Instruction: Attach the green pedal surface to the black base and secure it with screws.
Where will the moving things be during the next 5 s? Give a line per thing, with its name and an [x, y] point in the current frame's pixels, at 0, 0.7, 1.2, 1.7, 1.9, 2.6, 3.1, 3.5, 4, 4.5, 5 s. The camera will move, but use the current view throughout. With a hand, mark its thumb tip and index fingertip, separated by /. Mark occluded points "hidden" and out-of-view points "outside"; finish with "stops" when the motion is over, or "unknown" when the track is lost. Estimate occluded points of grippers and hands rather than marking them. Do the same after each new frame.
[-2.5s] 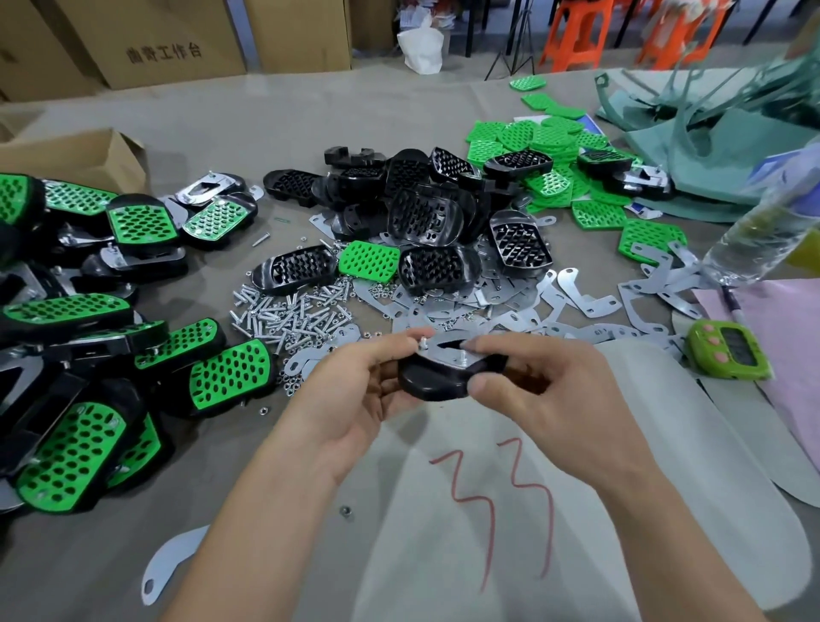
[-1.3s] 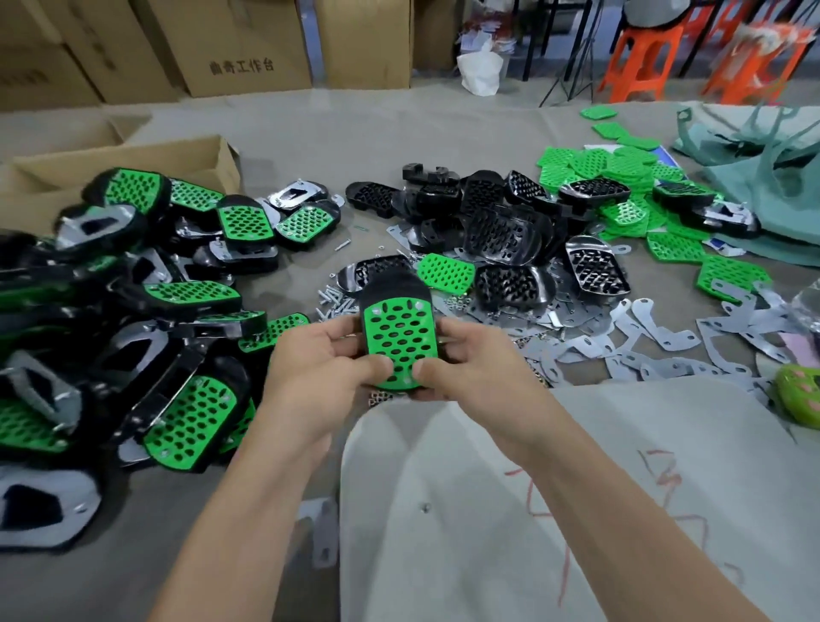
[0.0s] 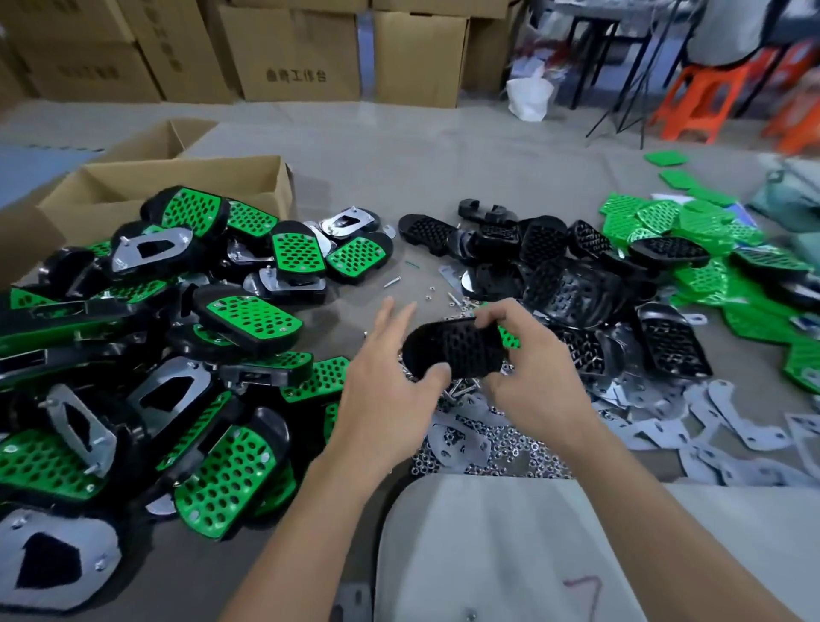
black plastic pedal base: [452, 349] [538, 371] [483, 381] [508, 378] [502, 372] [532, 381] [537, 381] [530, 380] [528, 394] [526, 402] [524, 410]
green perforated pedal surface: [509, 336] [509, 336] [497, 321] [565, 362] [560, 369] [567, 398] [558, 394] [551, 393] [554, 412] [550, 415] [546, 426]
left hand: [443, 371]/[424, 303] [525, 384]/[503, 347] [490, 428]/[485, 350] [514, 431]/[512, 351] [507, 430]/[511, 346] [523, 428]/[535, 350] [538, 397]/[540, 347] [525, 393]/[537, 351] [528, 403]/[545, 361] [528, 390]/[541, 370] [524, 397]/[535, 377]
right hand: [496, 384]/[478, 330] [587, 380]/[586, 362] [515, 330]/[493, 302] [582, 366]/[580, 348] [591, 381]/[571, 365] [573, 360]/[570, 358] [565, 359]/[557, 353] [557, 363]/[558, 343] [535, 378]/[535, 373] [536, 390]/[523, 378] [546, 413]/[533, 383]

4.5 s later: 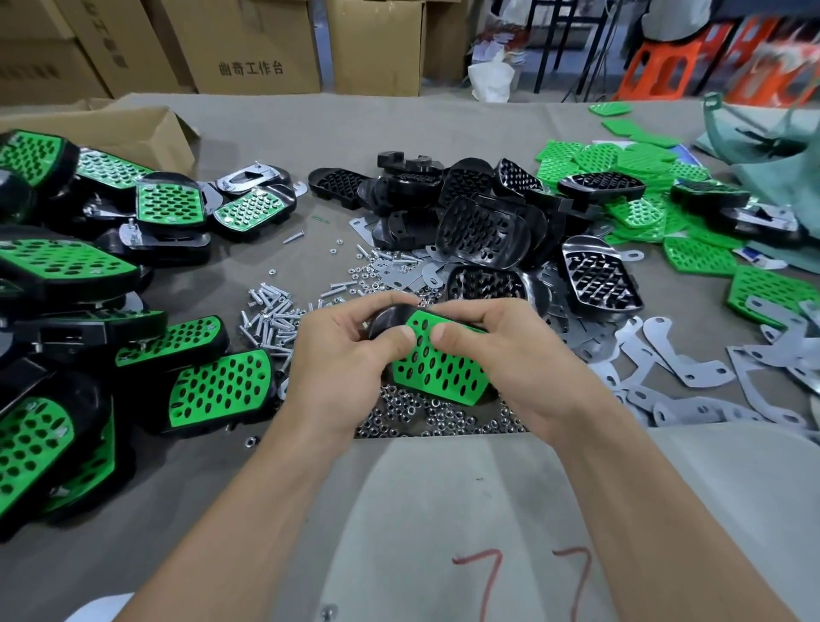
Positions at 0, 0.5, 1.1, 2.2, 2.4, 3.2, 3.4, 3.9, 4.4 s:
black plastic pedal base: [429, 353] [428, 363] [409, 339] [418, 348] [414, 344] [408, 366] [401, 357] [406, 334] [420, 320]
green perforated pedal surface: [439, 358] [438, 372] [418, 339] [424, 342] [419, 338] [411, 356] [402, 346] [406, 320] [420, 305]
left hand: [421, 333]/[427, 304] [420, 344]/[426, 316] [396, 321]/[403, 299] [417, 311]/[416, 320] [407, 309]/[412, 315] [413, 304]/[423, 315] [397, 296]/[409, 310] [401, 313]/[403, 291] [408, 345]/[409, 278]
right hand: [431, 333]/[413, 319] [446, 361]/[423, 323] [449, 328]/[442, 303] [445, 343]/[425, 298] [451, 344]/[433, 295] [443, 347]/[426, 312] [426, 350]/[407, 300] [432, 353]/[422, 287] [437, 347]/[416, 315]

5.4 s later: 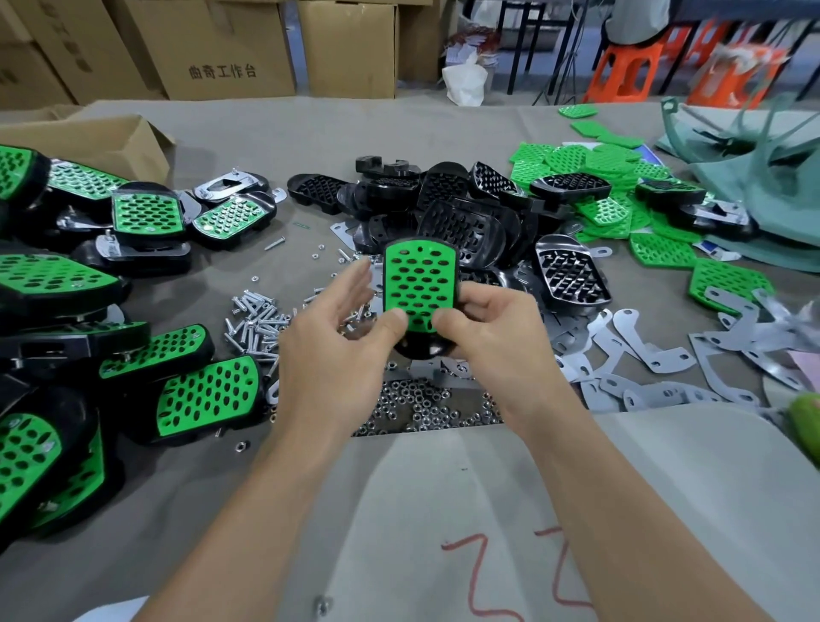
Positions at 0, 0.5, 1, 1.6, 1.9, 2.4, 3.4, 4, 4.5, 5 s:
black plastic pedal base: [420, 296] [377, 330] [391, 337] [316, 293] [226, 292] [249, 311] [364, 327] [368, 327] [371, 341] [322, 321]
green perforated pedal surface: [420, 285] hidden hidden hidden hidden hidden [365, 319] [369, 324] [371, 332] [320, 309]
small silver screw: hidden hidden hidden hidden hidden [348, 313] [378, 287] [381, 294] hidden hidden
left hand: [404, 315]/[373, 256] [382, 290]/[402, 295] [400, 293]/[409, 310] [261, 251]/[345, 239] [133, 224]/[269, 223] [207, 249]/[285, 237] [370, 309]/[365, 262] [373, 312]/[370, 258] [368, 320]/[377, 274] [319, 271]/[314, 262]
right hand: [434, 319]/[416, 299] [529, 294]/[513, 285] [544, 356]/[527, 340] [402, 343]/[378, 346] [325, 318]/[311, 302] [349, 311]/[345, 314] [388, 294]/[398, 309] [388, 298]/[400, 311] [370, 289]/[367, 289] [401, 284]/[378, 283]

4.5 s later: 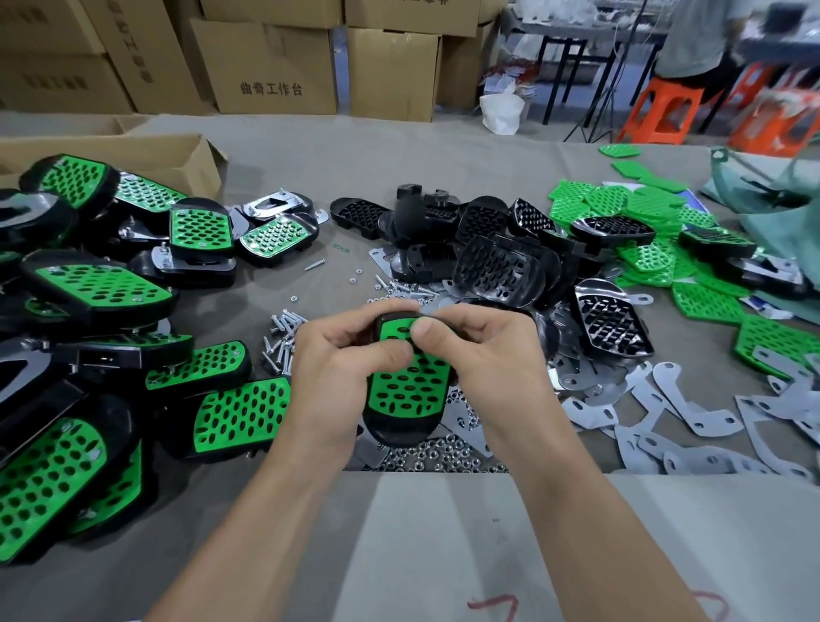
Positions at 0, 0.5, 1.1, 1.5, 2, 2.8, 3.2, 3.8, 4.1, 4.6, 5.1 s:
black plastic pedal base: [409, 378] [361, 352] [334, 343] [362, 347] [367, 342] [366, 341] [376, 335] [354, 287] [356, 284] [359, 291] [393, 305]
green perforated pedal surface: [410, 369] [360, 340] [331, 330] [361, 336] [364, 332] [364, 332] [372, 326] [342, 290] [344, 287] [350, 295] [379, 306]
small silver screw: hidden hidden hidden [418, 350] [412, 364] hidden hidden [368, 258] [370, 256] [372, 261] [412, 280]
left hand: [408, 357]/[420, 311] [362, 302]/[359, 295] [323, 288]/[319, 298] [350, 296]/[352, 299] [344, 289]/[347, 292] [347, 293]/[346, 294] [346, 292]/[350, 297] [317, 302]/[321, 296] [319, 299]/[327, 292] [334, 319]/[344, 291] [348, 313]/[333, 316]
right hand: [413, 326]/[409, 325] [440, 321]/[417, 317] [402, 353]/[396, 359] [418, 328]/[421, 324] [433, 336]/[413, 321] [399, 352]/[396, 349] [404, 334]/[392, 331] [440, 343]/[419, 333] [420, 373]/[398, 377] [436, 370]/[411, 363] [422, 378]/[401, 376]

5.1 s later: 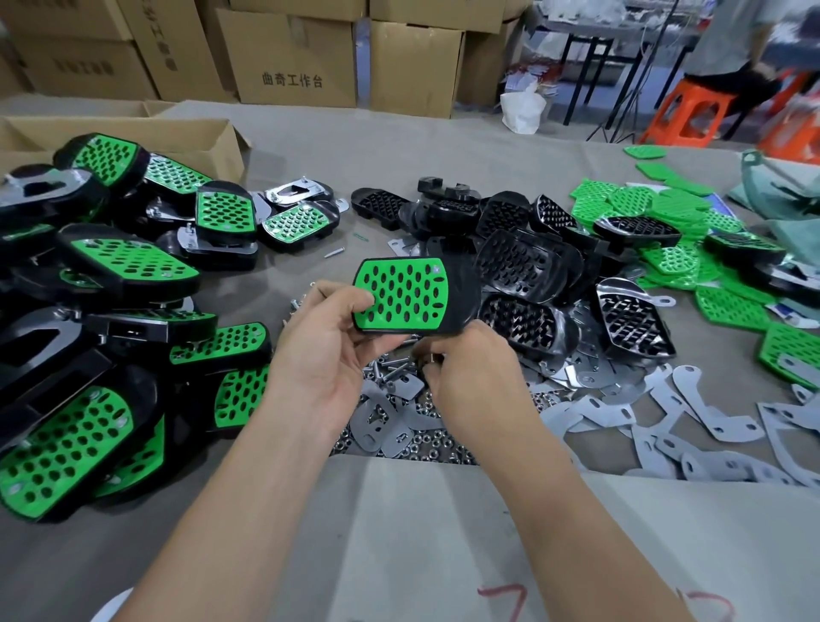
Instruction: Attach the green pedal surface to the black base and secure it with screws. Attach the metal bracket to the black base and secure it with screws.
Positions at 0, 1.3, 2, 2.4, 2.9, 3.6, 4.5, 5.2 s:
black plastic pedal base: [415, 294] [418, 298] [430, 306] [432, 304] [445, 337] [539, 468] [541, 541] [539, 541]
green perforated pedal surface: [401, 294] [406, 298] [420, 306] [420, 304] [434, 336] hidden hidden hidden
small silver screw: [436, 269] [441, 277] [463, 284] [461, 284] hidden hidden [580, 573] [581, 572]
small silver screw: hidden [453, 326] hidden hidden hidden hidden [570, 506] [569, 506]
left hand: [370, 299]/[356, 300] [381, 306]/[363, 302] [391, 310]/[379, 305] [388, 306]/[380, 302] [406, 336]/[397, 322] [479, 474]/[474, 446] [489, 557]/[493, 459] [479, 509]/[478, 470]
right hand: [439, 369]/[418, 365] [461, 323]/[460, 311] [435, 328]/[463, 308] [453, 330]/[445, 302] [462, 316]/[454, 301] [582, 500]/[555, 452] [580, 607]/[569, 499] [528, 433]/[583, 439]

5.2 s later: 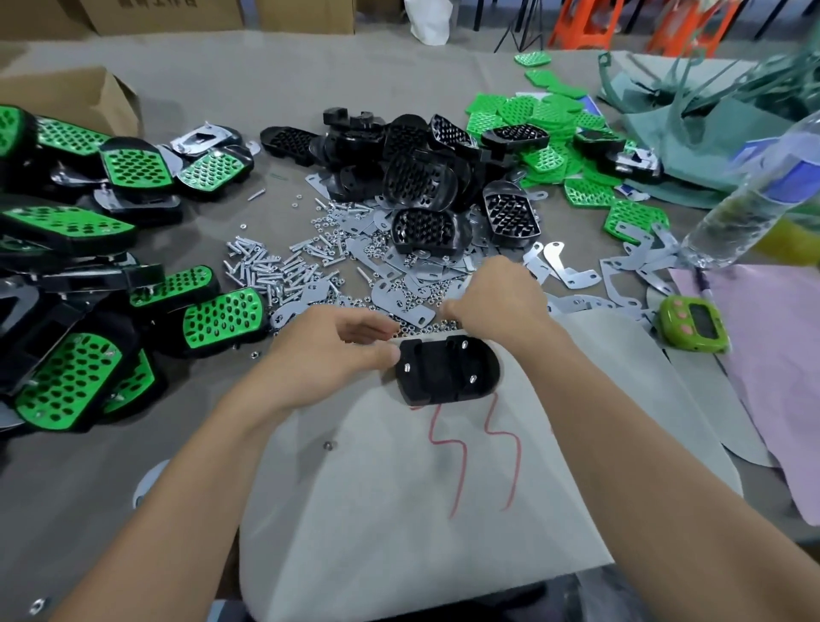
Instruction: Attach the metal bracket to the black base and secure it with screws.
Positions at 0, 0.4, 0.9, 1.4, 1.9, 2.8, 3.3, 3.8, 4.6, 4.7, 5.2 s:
black plastic pedal base: [430, 232] [430, 232] [430, 232] [430, 232] [422, 230] [360, 213] stops
flat metal bracket: hidden hidden hidden hidden hidden hidden hidden [539, 257] [479, 294] [466, 303] [464, 328]
left hand: [403, 357]/[399, 334] [396, 338]/[400, 318] [408, 318]/[418, 300] [416, 304]/[426, 293] [432, 250]/[429, 203] [443, 278]/[451, 247] [481, 290]/[494, 258] [461, 282]/[469, 255] [444, 307]/[462, 275] [436, 311]/[454, 283] [428, 395]/[437, 325]
right hand: [440, 310]/[477, 304] [488, 295]/[485, 295] [489, 285]/[469, 272] [520, 271]/[510, 271] [447, 286]/[443, 265] [520, 272]/[513, 265] [537, 289]/[509, 270] [547, 268]/[540, 273] [507, 285]/[507, 254] [500, 298]/[490, 289] [503, 331]/[492, 328]

